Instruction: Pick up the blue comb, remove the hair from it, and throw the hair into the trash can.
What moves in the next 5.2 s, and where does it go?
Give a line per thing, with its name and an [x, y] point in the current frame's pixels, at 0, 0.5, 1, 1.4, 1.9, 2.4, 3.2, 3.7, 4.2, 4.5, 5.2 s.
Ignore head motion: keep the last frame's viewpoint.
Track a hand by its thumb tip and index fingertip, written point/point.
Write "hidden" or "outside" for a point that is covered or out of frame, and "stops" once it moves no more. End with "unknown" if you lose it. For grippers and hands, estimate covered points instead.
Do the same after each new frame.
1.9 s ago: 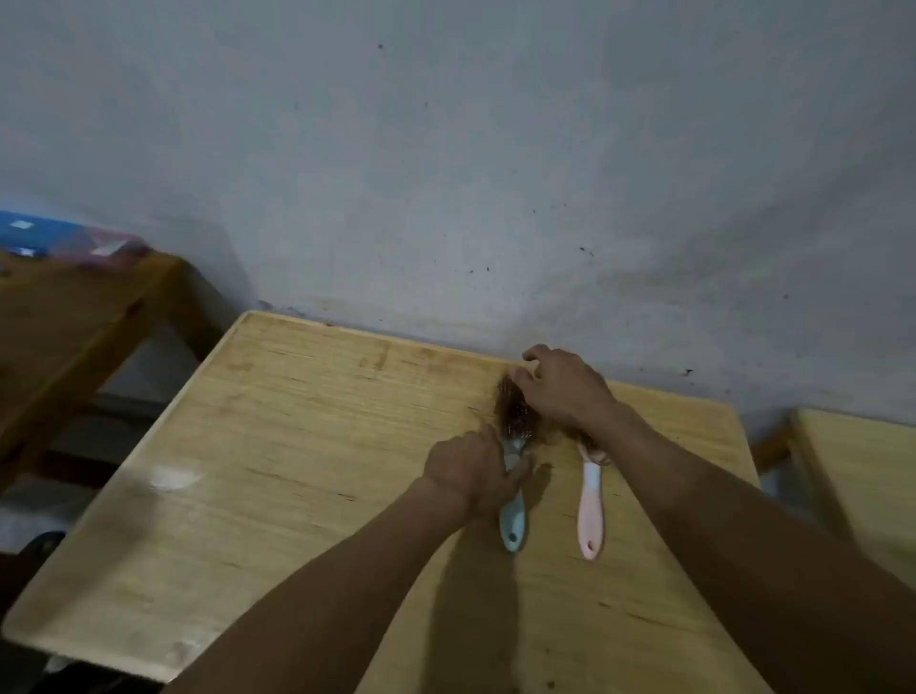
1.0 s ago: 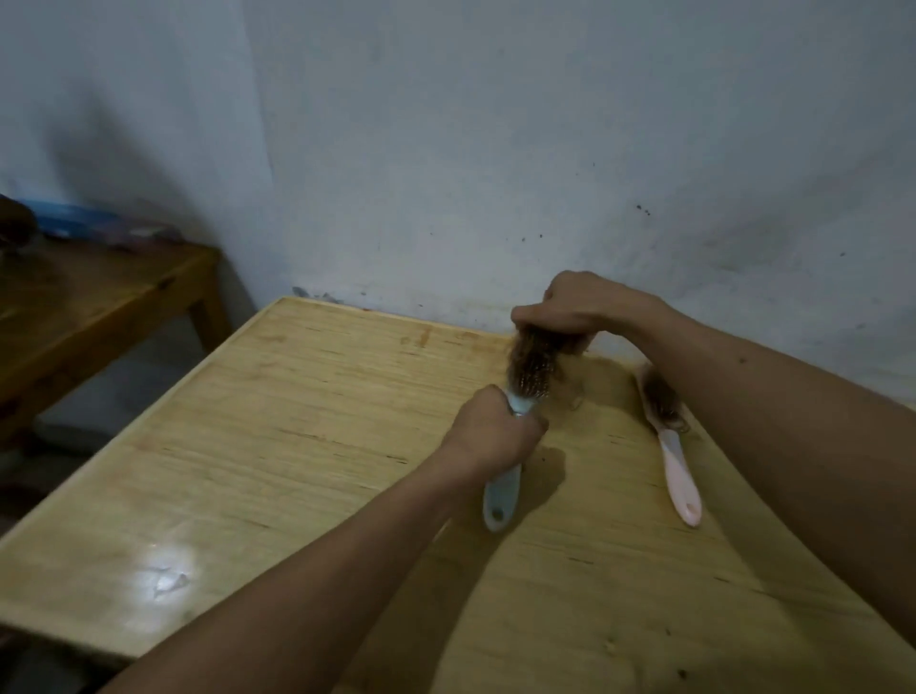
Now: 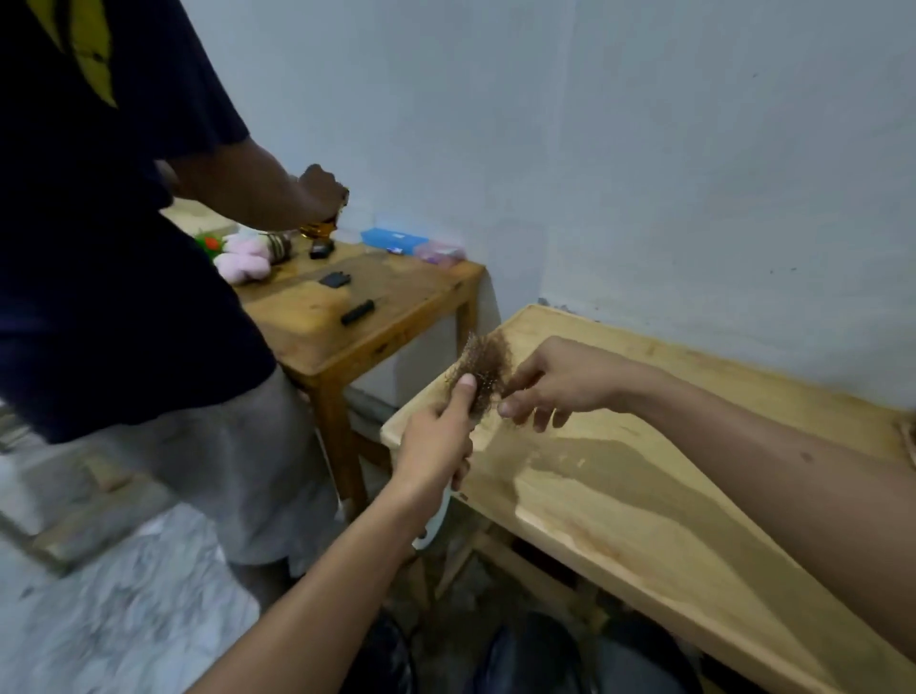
light blue hairbrush: [458, 429] [345, 502] outside outside outside outside outside [142, 685] outside [150, 682] [110, 693]
clump of brown hair: [484, 366] [353, 429] [88, 601] outside [85, 671] [119, 609] [123, 627] [179, 600] [153, 615] [200, 595] [153, 608]
left hand: [468, 372]/[482, 403] [337, 447]/[366, 487] [61, 629]/[77, 693] outside outside [120, 632]/outside [121, 655]/outside [178, 631]/outside [149, 648]/outside [192, 632]/outside [150, 637]/outside
right hand: [501, 406]/[507, 408] [437, 456]/[437, 459] [285, 554]/[288, 553] [314, 608]/[319, 603] [267, 586]/[269, 561] [267, 583]/[283, 594] [276, 585]/[278, 597] [236, 564]/[243, 570] [298, 571]/[294, 584] [240, 566]/[248, 575] [262, 607]/[246, 569]

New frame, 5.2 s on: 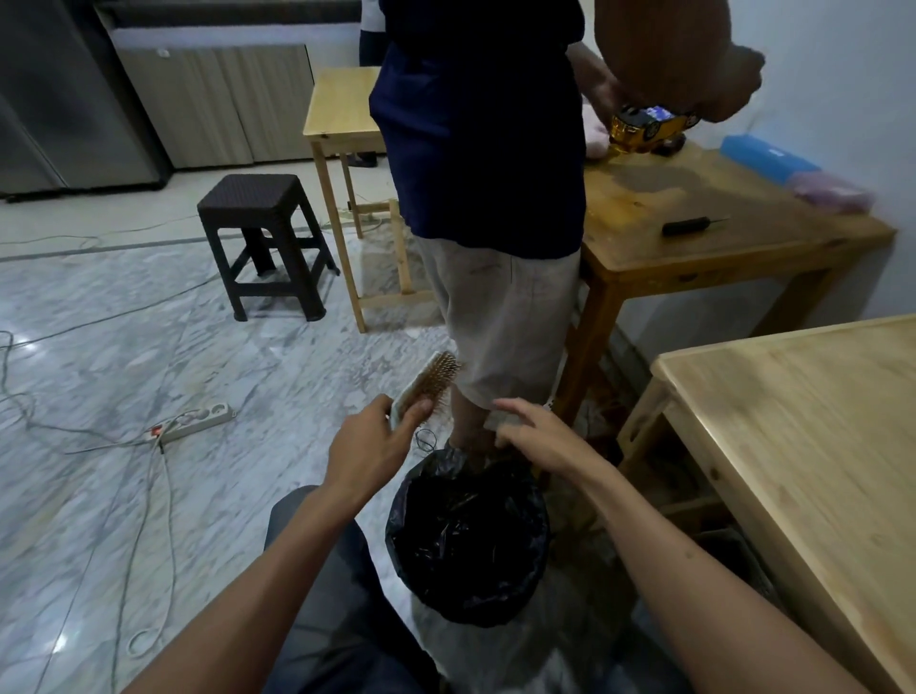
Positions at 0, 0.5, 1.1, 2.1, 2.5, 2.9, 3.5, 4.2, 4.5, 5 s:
light blue hairbrush: [398, 416] [405, 425] [417, 421] [374, 415] [427, 417] [373, 420] [413, 417] [407, 415] [398, 416] [381, 414]
clump of brown hair: [434, 382] [432, 379] [444, 383] [391, 373] [453, 381] [377, 375] [445, 378] [437, 374] [431, 380] [410, 371]
left hand: [428, 399]/[388, 430] [420, 404]/[411, 422] [427, 433]/[410, 409] [383, 423]/[381, 422] [432, 425]/[419, 403] [381, 433]/[360, 415] [421, 425]/[411, 399] [416, 422]/[414, 403] [400, 428]/[393, 433] [385, 421]/[379, 438]
right hand: [491, 433]/[487, 398] [506, 441]/[510, 454] [480, 435]/[483, 445] [491, 432]/[488, 443] [450, 422]/[451, 419] [479, 444]/[481, 455] [456, 417]/[454, 425] [447, 421]/[466, 384] [461, 406]/[458, 422] [469, 440]/[470, 414]

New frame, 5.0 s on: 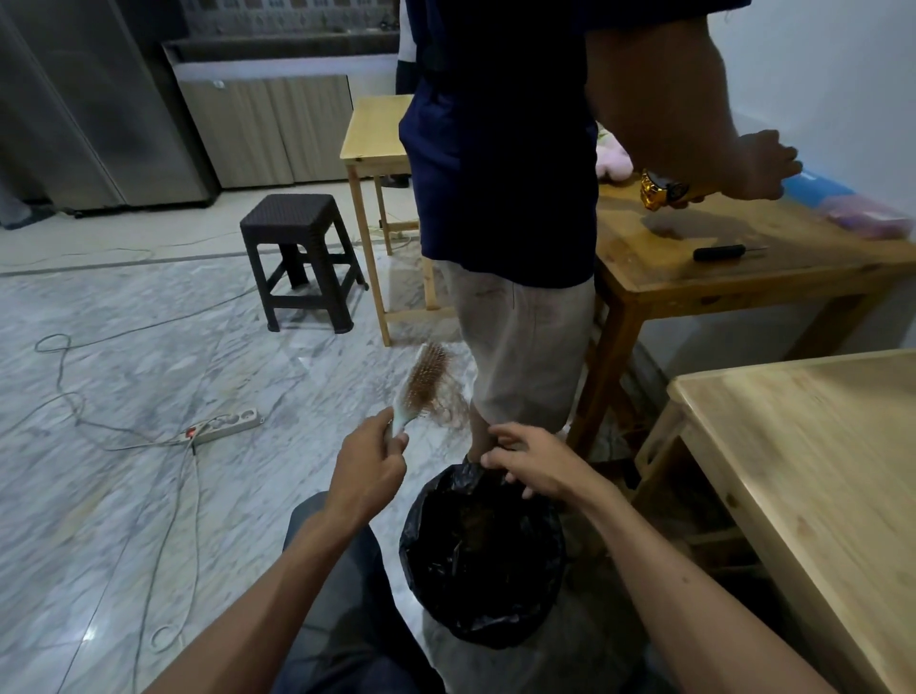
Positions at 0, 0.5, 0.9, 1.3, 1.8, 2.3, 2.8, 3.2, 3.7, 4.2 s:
light blue hairbrush: [398, 424] [381, 419] [415, 426] [381, 422] [418, 432] [418, 435] [403, 431] [398, 424] [410, 429] [397, 429]
clump of brown hair: [428, 384] [401, 375] [448, 395] [403, 387] [453, 404] [449, 406] [426, 396] [425, 388] [441, 394] [427, 396]
left hand: [401, 431]/[395, 447] [385, 429]/[379, 442] [418, 439]/[415, 430] [379, 436]/[368, 451] [418, 445]/[418, 429] [416, 451]/[416, 425] [402, 449]/[399, 459] [398, 439]/[392, 450] [408, 448]/[407, 439] [398, 447]/[393, 452]
right hand: [482, 453]/[485, 428] [502, 447]/[502, 457] [490, 395]/[494, 393] [501, 424]/[501, 439] [460, 429]/[465, 416] [479, 453]/[482, 437] [475, 460]/[482, 479] [491, 471]/[487, 437] [476, 429]/[473, 436] [478, 469]/[487, 424]

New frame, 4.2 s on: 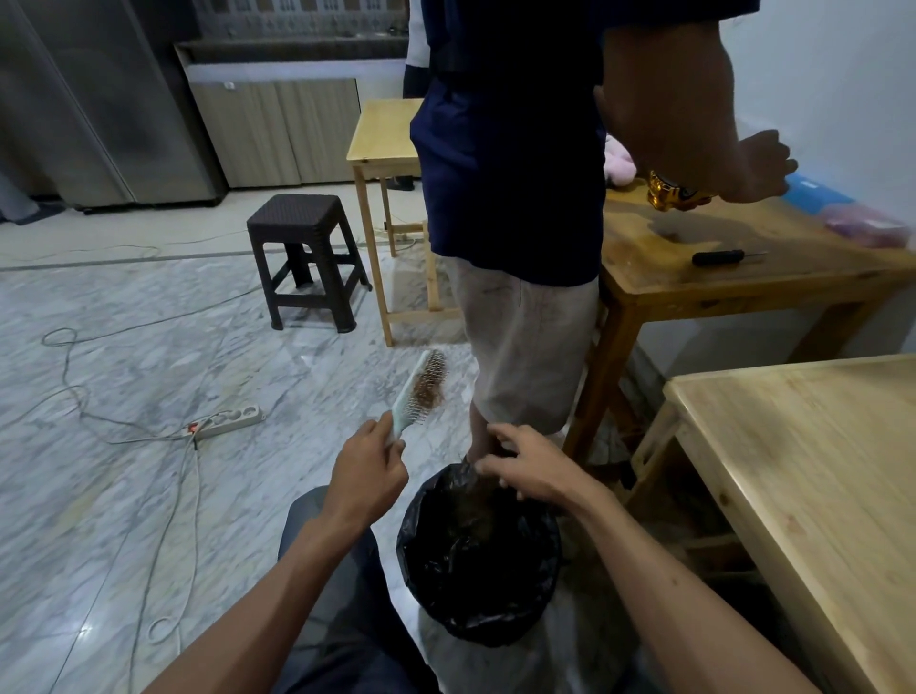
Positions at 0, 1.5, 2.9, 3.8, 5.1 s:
light blue hairbrush: [396, 424] [407, 441] [418, 482] [421, 483] [422, 499]
clump of brown hair: [426, 391] [442, 504] [468, 584] stops
left hand: [397, 441]/[392, 445] [406, 452]/[395, 458] [416, 501]/[412, 470] [416, 504]/[414, 473] [417, 526]/[414, 491]
right hand: [475, 464]/[485, 421] [470, 460]/[473, 473] [456, 514]/[464, 477] [466, 475]/[490, 445] [516, 463]/[511, 470]

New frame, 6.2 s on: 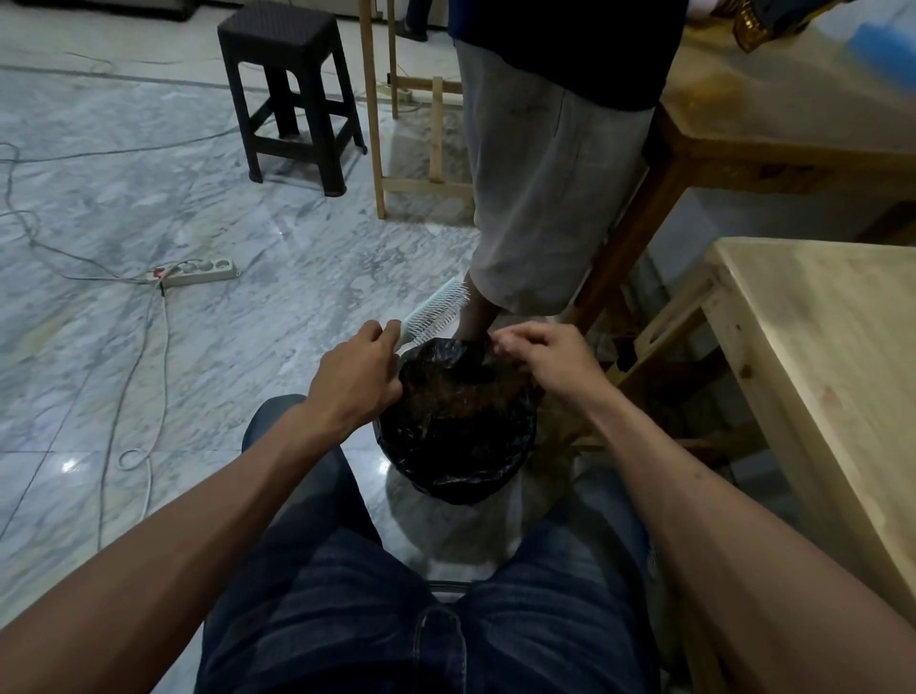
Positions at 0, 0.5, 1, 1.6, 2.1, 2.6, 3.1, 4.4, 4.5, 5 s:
light blue hairbrush: [401, 338] [436, 341] [425, 337] [401, 329] [419, 341] [413, 336] [410, 338] [419, 335] [425, 334] [436, 344]
left hand: [394, 359]/[393, 333] [418, 373]/[429, 328] [420, 356]/[424, 321] [393, 343]/[394, 324] [417, 348]/[417, 325] [410, 347]/[412, 320] [411, 343]/[411, 317] [419, 344]/[422, 318] [426, 344]/[431, 317] [440, 351]/[436, 335]
right hand: [501, 338]/[491, 336] [462, 319]/[464, 337] [499, 360]/[487, 338] [517, 318]/[511, 320] [464, 312]/[475, 316] [494, 334]/[492, 344] [472, 333]/[473, 337] [514, 341]/[513, 302] [493, 325]/[506, 300] [513, 302]/[514, 294]

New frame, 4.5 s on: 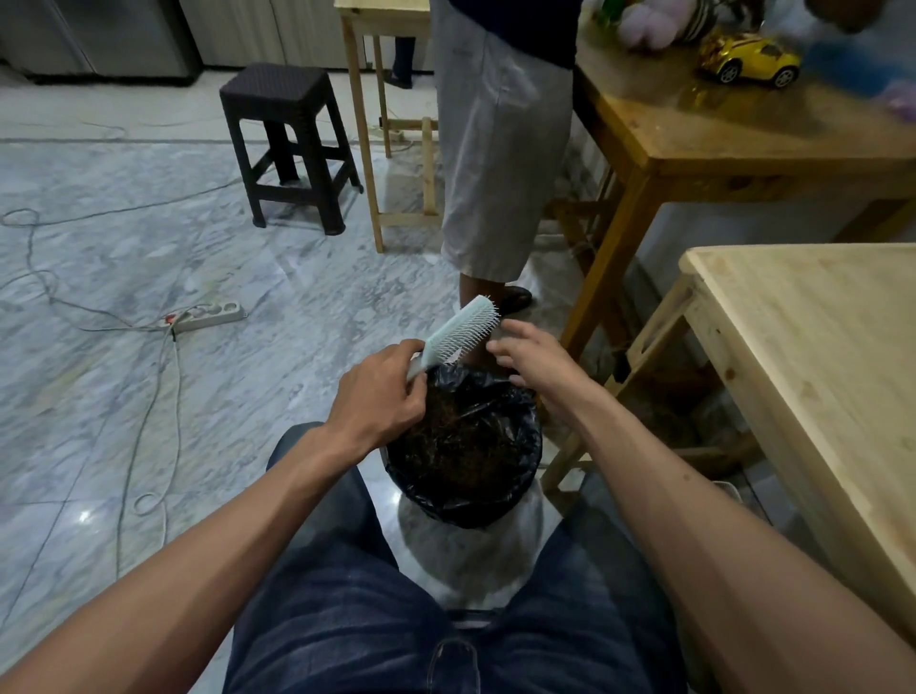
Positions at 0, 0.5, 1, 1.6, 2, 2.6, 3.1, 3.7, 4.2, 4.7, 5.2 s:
light blue hairbrush: [422, 359] [433, 368] [411, 373] [422, 376] [415, 398] [414, 380] [430, 358] [413, 365] [405, 359] [409, 342] [384, 344]
left hand: [423, 369]/[427, 342] [437, 374]/[432, 359] [414, 378]/[407, 389] [424, 377]/[427, 379] [419, 398]/[417, 402] [421, 380]/[419, 387] [435, 363]/[432, 379] [411, 373]/[399, 392] [403, 364]/[398, 374] [411, 345]/[409, 352] [383, 345]/[380, 368]
right hand: [487, 346]/[499, 321] [504, 322]/[505, 315] [456, 421]/[462, 380] [434, 454]/[439, 434] [448, 475]/[446, 458] [469, 389]/[468, 406] [469, 320]/[469, 335] [502, 335]/[493, 342] [529, 327]/[515, 338] [465, 307]/[448, 314] [486, 332]/[481, 334]

